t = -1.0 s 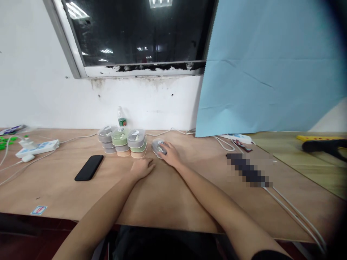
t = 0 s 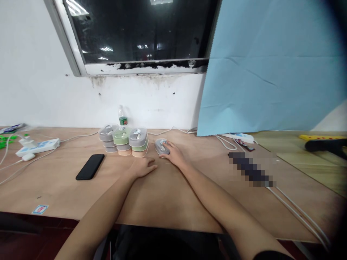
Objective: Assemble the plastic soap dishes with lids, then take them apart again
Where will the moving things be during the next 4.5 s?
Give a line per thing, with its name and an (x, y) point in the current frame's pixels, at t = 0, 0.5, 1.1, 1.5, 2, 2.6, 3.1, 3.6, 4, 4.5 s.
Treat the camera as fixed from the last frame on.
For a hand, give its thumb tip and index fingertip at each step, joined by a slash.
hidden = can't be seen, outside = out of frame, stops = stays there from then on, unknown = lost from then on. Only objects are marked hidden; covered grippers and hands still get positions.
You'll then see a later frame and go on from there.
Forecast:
clear plastic lid: (163, 145) (163, 144) (159, 146) (156, 147) stops
gray soap dish body: (163, 148) (163, 148) (159, 149) (156, 151) stops
left hand: (157, 166)/(155, 164) (157, 166)/(154, 166) (157, 166)/(154, 161) (155, 163)/(152, 157) (152, 160)/(150, 161) (154, 162)/(149, 159) (154, 162)/(151, 159) (153, 162)/(150, 152) (153, 162)/(149, 148) (154, 163)/(149, 153)
right hand: (161, 155)/(162, 143) (162, 155)/(163, 143) (160, 156)/(160, 144) (158, 158)/(157, 146) (158, 158)/(156, 148) (158, 159)/(163, 149) (159, 156)/(165, 142) (159, 157)/(160, 144) (160, 156)/(159, 146) (160, 155)/(158, 146)

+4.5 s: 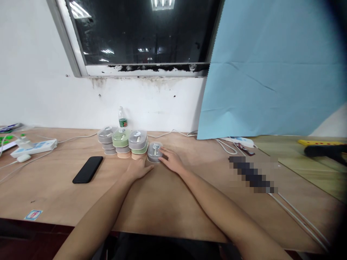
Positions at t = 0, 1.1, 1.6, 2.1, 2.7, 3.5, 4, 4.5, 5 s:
clear plastic lid: (155, 149) (169, 142) (174, 144) (170, 137) stops
gray soap dish body: (155, 153) (164, 153) (164, 153) (163, 153) (186, 132) (185, 135) (183, 134) (179, 134) (179, 134)
cream drip tray: hidden hidden hidden hidden (163, 151) (163, 150) (164, 154) (169, 160) (188, 158)
left hand: (154, 166)/(149, 156) (153, 166)/(149, 161) (153, 167)/(149, 160) (160, 169)/(158, 159) (160, 169)/(161, 160) (161, 169)/(161, 158) (165, 170)/(162, 161) (167, 172)/(165, 164) (148, 157)/(147, 150)
right hand: (160, 158)/(158, 149) (170, 146)/(172, 141) (178, 144)/(183, 143) (166, 162)/(165, 153) (190, 142)/(189, 143) (191, 143)/(195, 150) (186, 149)/(184, 147) (177, 153)/(177, 147) (185, 165)/(184, 165)

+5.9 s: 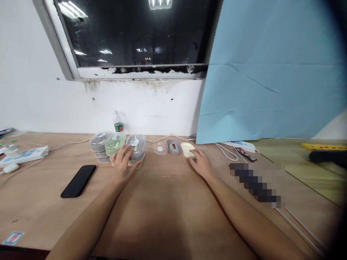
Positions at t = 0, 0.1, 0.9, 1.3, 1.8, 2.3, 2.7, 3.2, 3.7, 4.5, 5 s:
clear plastic lid: (136, 144) (142, 146) (163, 169) (159, 155) (157, 144) (160, 146) stops
gray soap dish body: (136, 149) (142, 152) (162, 175) (161, 179) (163, 175) (164, 176) (160, 168) (154, 160) (156, 161) stops
cream drip tray: hidden hidden hidden hidden hidden hidden hidden (163, 161) (175, 154) (190, 145) (197, 139)
left hand: (138, 160)/(134, 150) (143, 165)/(139, 154) (161, 187)/(161, 168) (156, 168)/(152, 153) (165, 187)/(162, 163) (166, 195)/(165, 171) (162, 181)/(160, 165) (155, 171)/(155, 161) (158, 178)/(157, 166) stops
right hand: (190, 157)/(189, 151) (186, 159)/(185, 152) (172, 175)/(169, 159) (162, 176)/(162, 162) (163, 151)/(159, 149) (164, 154)/(159, 152) (167, 152)/(164, 148) (169, 156)/(165, 153) unknown

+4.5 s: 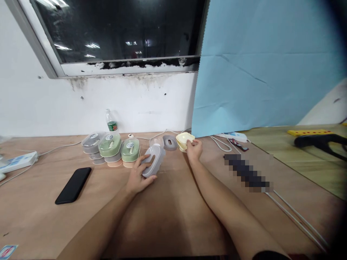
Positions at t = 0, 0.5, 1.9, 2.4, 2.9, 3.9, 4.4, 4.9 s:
gray soap dish body: (153, 160) (153, 161) (153, 159) (148, 148) (171, 135) (170, 140) stops
cream drip tray: (185, 139) (191, 133) (183, 141) stops
clear plastic lid: (130, 147) (130, 147) (130, 147) (130, 147) (130, 147) (131, 146) (132, 146) (145, 149)
green soap dish body: (130, 152) (130, 152) (130, 152) (130, 152) (130, 152) (132, 150) (133, 151) (146, 154)
left hand: (156, 176)/(154, 165) (156, 176)/(154, 165) (156, 174)/(154, 163) (155, 170)/(149, 153) (148, 166)/(148, 158) (137, 156)/(136, 149) (138, 157)/(138, 150) (145, 163)/(145, 155)
right hand: (188, 141)/(192, 140) (193, 140)/(194, 139) (177, 148)/(179, 145) (152, 167)/(150, 167) (175, 144)/(172, 141) (174, 145)/(170, 144) (173, 146)/(170, 144) (159, 157)/(158, 148)

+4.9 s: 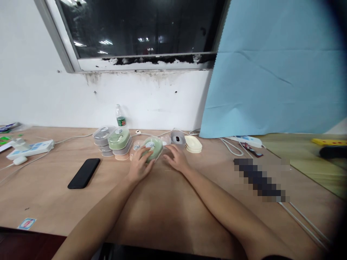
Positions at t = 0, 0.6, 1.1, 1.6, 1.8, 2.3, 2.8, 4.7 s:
clear plastic lid: (153, 146) (163, 148) (160, 136) (164, 139) stops
green soap dish body: (153, 150) (158, 159) (158, 158) (159, 163) (159, 163) (155, 153) stops
left hand: (152, 159)/(152, 151) (162, 171)/(163, 154) (163, 170)/(162, 160) (166, 179)/(165, 169) (165, 177)/(165, 169) (154, 160)/(156, 154) (154, 161)/(156, 156) (158, 166)/(157, 151)
right hand: (166, 155)/(166, 146) (161, 165)/(160, 150) (163, 145)/(160, 140) (164, 147)/(159, 142) (164, 146)/(160, 141) (165, 149)/(160, 143) (166, 149)/(164, 144) unknown

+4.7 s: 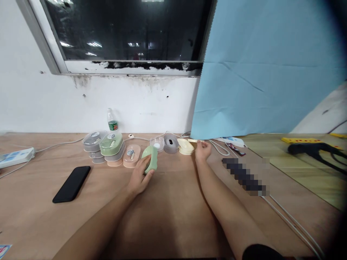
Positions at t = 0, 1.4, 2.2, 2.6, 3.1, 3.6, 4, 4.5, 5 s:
green soap dish body: (150, 159) (151, 161) (151, 161) (147, 154) (165, 137) (172, 138) stops
clear plastic lid: (131, 154) (131, 154) (131, 154) (131, 154) (131, 154) (137, 154) (137, 155) (139, 150) (146, 140)
left hand: (152, 170)/(152, 156) (155, 172)/(156, 161) (155, 172)/(155, 161) (148, 167)/(147, 153) (148, 166)/(148, 154) (145, 163)/(142, 155) (144, 164)/(138, 154) (144, 161)/(135, 147) (149, 164)/(144, 152)

